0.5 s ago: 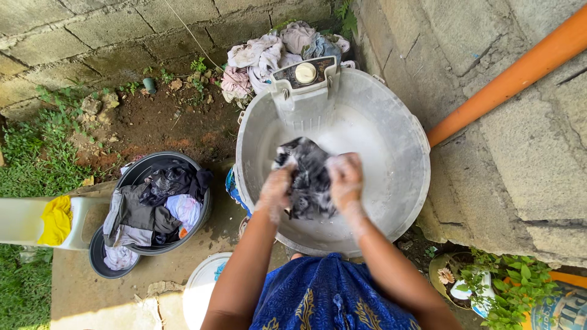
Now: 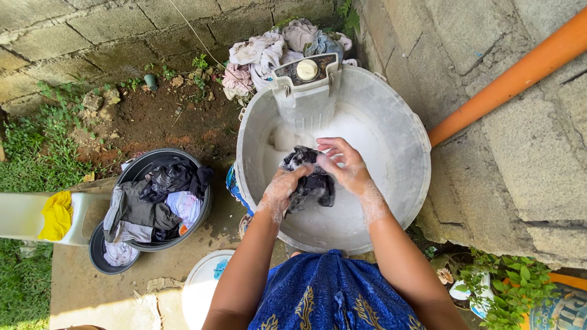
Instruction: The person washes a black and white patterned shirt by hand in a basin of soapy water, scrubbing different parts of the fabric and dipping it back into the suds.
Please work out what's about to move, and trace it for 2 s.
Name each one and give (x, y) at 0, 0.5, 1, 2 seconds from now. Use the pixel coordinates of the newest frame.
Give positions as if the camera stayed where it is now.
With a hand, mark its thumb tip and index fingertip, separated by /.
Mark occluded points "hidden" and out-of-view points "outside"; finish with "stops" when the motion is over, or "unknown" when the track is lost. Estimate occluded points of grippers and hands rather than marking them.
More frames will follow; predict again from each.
black and white patterned shirt: (308, 180) (317, 186) (311, 193) (328, 190)
left hand: (311, 164)/(312, 166) (293, 160)/(306, 167) (312, 162)/(319, 169) (327, 167)/(329, 173)
right hand: (320, 164)/(318, 149) (328, 155)/(322, 161) (304, 169)/(313, 176) (322, 149)/(325, 155)

